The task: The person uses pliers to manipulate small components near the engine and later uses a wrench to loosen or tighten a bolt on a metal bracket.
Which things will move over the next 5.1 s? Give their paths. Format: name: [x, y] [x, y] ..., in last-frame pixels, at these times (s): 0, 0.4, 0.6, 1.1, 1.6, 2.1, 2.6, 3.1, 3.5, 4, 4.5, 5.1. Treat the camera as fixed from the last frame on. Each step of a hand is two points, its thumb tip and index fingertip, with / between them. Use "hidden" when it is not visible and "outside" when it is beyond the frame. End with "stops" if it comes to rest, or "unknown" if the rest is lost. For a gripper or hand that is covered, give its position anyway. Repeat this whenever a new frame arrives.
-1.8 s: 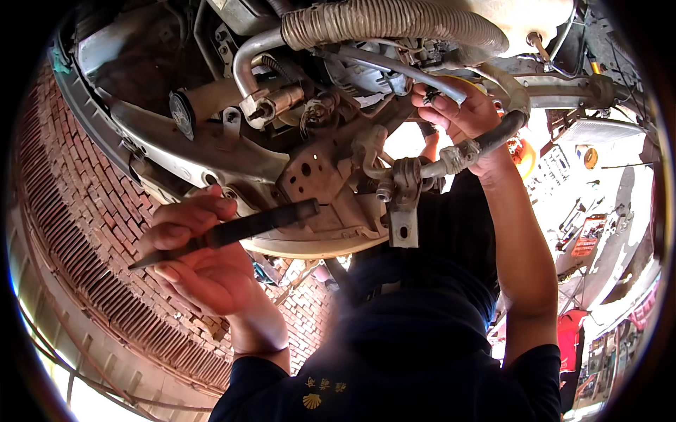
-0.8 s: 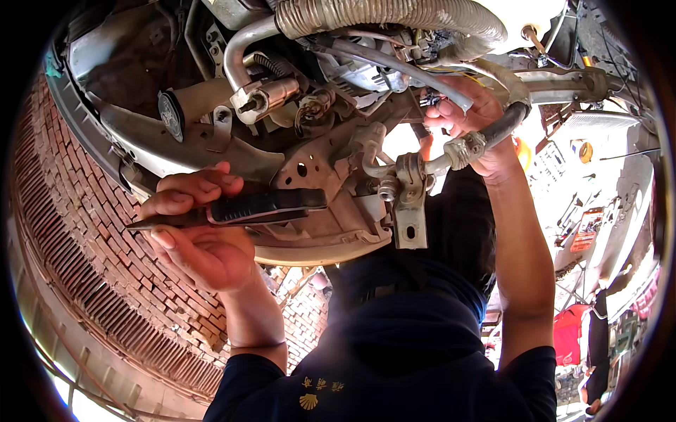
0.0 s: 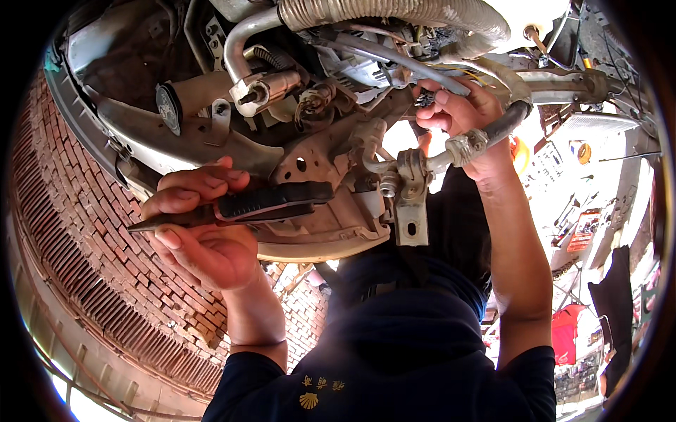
black-handled needle-nose pliers: [230, 208] [234, 208] [233, 208] [322, 135] [400, 85] [398, 87] [402, 88] [398, 101] [397, 105] [346, 125] [317, 206] [301, 235]
grey-sleeved wire with black connector: [425, 99] [422, 101] [422, 106] [427, 98] [432, 96] [429, 96] [433, 97] [437, 97] [433, 97] [413, 104] [392, 142] [350, 181]
left hand: [153, 238]/[180, 190] [153, 241]/[182, 191] [152, 242]/[182, 193] [304, 160]/[331, 137] [423, 94]/[415, 85] [417, 92]/[408, 87] [422, 95]/[412, 88] [429, 104]/[424, 88] [426, 113]/[426, 90] [415, 128]/[401, 92] [366, 160]/[368, 136] [345, 199]/[339, 178]
right hand: [438, 93]/[425, 83] [433, 94]/[423, 83] [432, 97]/[424, 87] [440, 92]/[433, 81] [440, 91]/[435, 86] [435, 99]/[430, 96] [433, 114]/[438, 97] [435, 119]/[441, 95] [435, 122]/[445, 93] [490, 165]/[482, 154] [427, 150]/[408, 123] [374, 192]/[373, 175]

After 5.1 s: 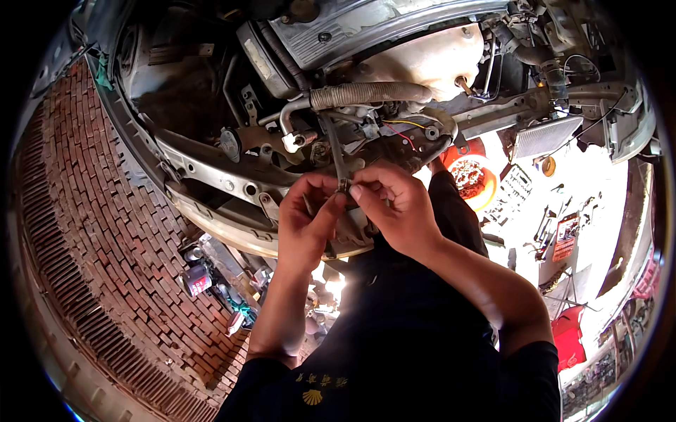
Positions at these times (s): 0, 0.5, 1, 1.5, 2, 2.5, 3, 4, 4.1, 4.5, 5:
black-handled needle-nose pliers: [317, 219] [319, 209] [330, 212] [343, 195] [321, 201] [332, 198] [344, 196] [343, 200] [343, 201] [345, 199] [341, 202]
grey-sleeved wire with black connector: [343, 187] [344, 176] [346, 167] [364, 171] [347, 173] [355, 169] [367, 175] stops
left hand: [342, 196]/[337, 187] [343, 186]/[337, 172] [339, 174]/[338, 165] [368, 175]/[354, 153] [351, 180]/[344, 164] [359, 181]/[351, 166] [377, 180]/[359, 162] [378, 185]/[361, 169] [378, 187]/[362, 171] [380, 183]/[367, 164] [364, 179]/[364, 170]
right hand: [356, 191]/[355, 184] [420, 206]/[415, 199] [424, 200]/[418, 196] [416, 201]/[410, 196] [410, 211]/[405, 205] [388, 136]/[387, 126] [398, 127]/[394, 120] [417, 127]/[416, 122] [418, 126]/[417, 120] [418, 127]/[421, 123] [428, 133]/[426, 132]

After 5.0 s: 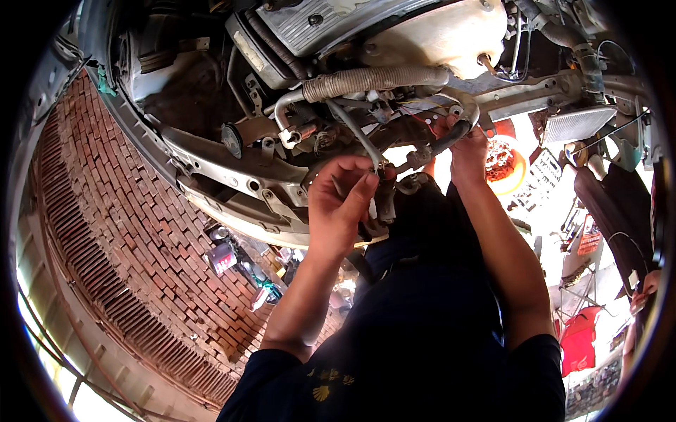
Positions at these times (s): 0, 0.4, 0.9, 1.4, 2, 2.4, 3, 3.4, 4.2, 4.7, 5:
black-handled needle-nose pliers: [344, 199] [344, 193] [339, 193] [341, 193] [340, 196] [340, 195] [346, 197] [346, 198] [359, 200] [350, 197] [352, 197]
right hand: [450, 117]/[448, 115] [450, 118]/[449, 122] [451, 126]/[444, 137] [452, 134]/[442, 134] [442, 139]/[442, 135] [452, 126]/[449, 140] [451, 132]/[459, 104] [444, 129]/[443, 138] [458, 180]/[457, 180] [384, 157]/[381, 143] [391, 143]/[386, 141]

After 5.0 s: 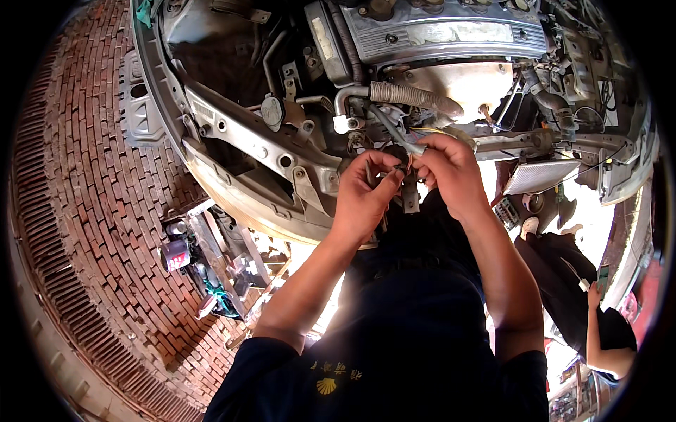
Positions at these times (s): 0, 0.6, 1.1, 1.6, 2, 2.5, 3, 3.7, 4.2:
black-handled needle-nose pliers: [376, 193] [374, 187] [378, 177] [379, 173] [378, 171] [379, 203] [409, 213] [466, 240] [465, 157]
grey-sleeved wire with black connector: [404, 166] [404, 154] [400, 145] [406, 147] [409, 142] [390, 165] [391, 148] [398, 136] [407, 135]
left hand: [401, 172]/[397, 164] [400, 163]/[395, 156] [398, 156]/[386, 139] [403, 159]/[396, 149] [407, 151]/[397, 143] [385, 170]/[382, 162] [388, 154]/[393, 150] [385, 149]/[399, 138] [408, 152]/[415, 136]
right hand: [420, 152]/[413, 151] [423, 141]/[414, 136] [428, 124]/[417, 118] [427, 112]/[423, 113] [433, 103]/[427, 105] [420, 162]/[419, 137] [401, 238]/[420, 197] [483, 265]/[478, 252] [459, 156]/[455, 169]

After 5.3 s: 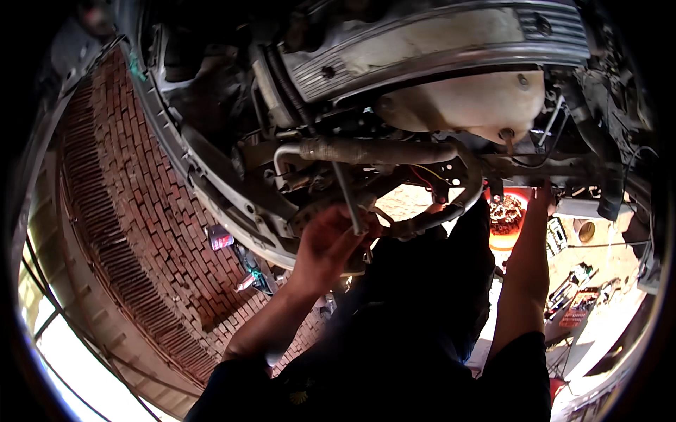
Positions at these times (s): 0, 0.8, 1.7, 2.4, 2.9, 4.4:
grey-sleeved wire with black connector: [359, 229] [275, 179] [255, 143] [253, 149] [256, 152] [269, 169]
left hand: [363, 226]/[367, 219] [276, 190]/[282, 169] [248, 149]/[245, 133] [246, 135]/[249, 139] [246, 135]/[249, 135] [264, 189]/[253, 182]
right hand: [551, 182]/[549, 178] [524, 258]/[515, 237] [296, 156]/[300, 144] [278, 172]/[270, 172] [273, 167]/[272, 168] [258, 134]/[268, 122]

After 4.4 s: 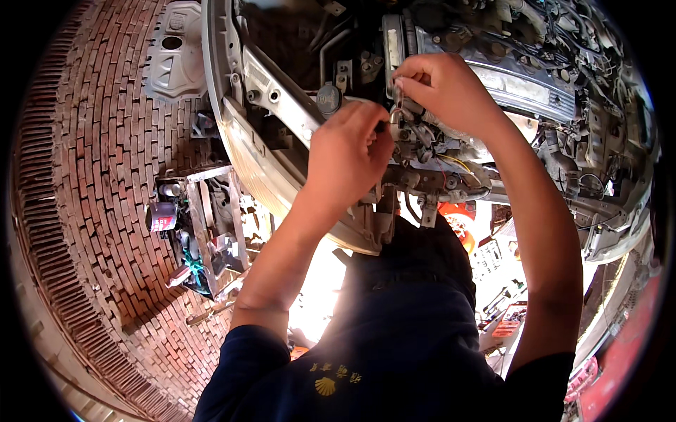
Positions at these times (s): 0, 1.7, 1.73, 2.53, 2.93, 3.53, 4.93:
grey-sleeved wire with black connector: [395, 114] [430, 119] [430, 119] [438, 117] [464, 145] [464, 176] [462, 163]
left hand: [382, 128]/[383, 117] [395, 93]/[395, 100] [393, 93]/[395, 98] [401, 122]/[400, 118] [431, 147]/[437, 141] [450, 176]/[454, 168] [451, 160]/[451, 155]
right hand: [401, 82]/[399, 79] [437, 125]/[438, 119] [437, 125]/[438, 119] [448, 138]/[447, 117] [461, 152]/[465, 135] [460, 184]/[463, 176] [472, 164]/[462, 164]

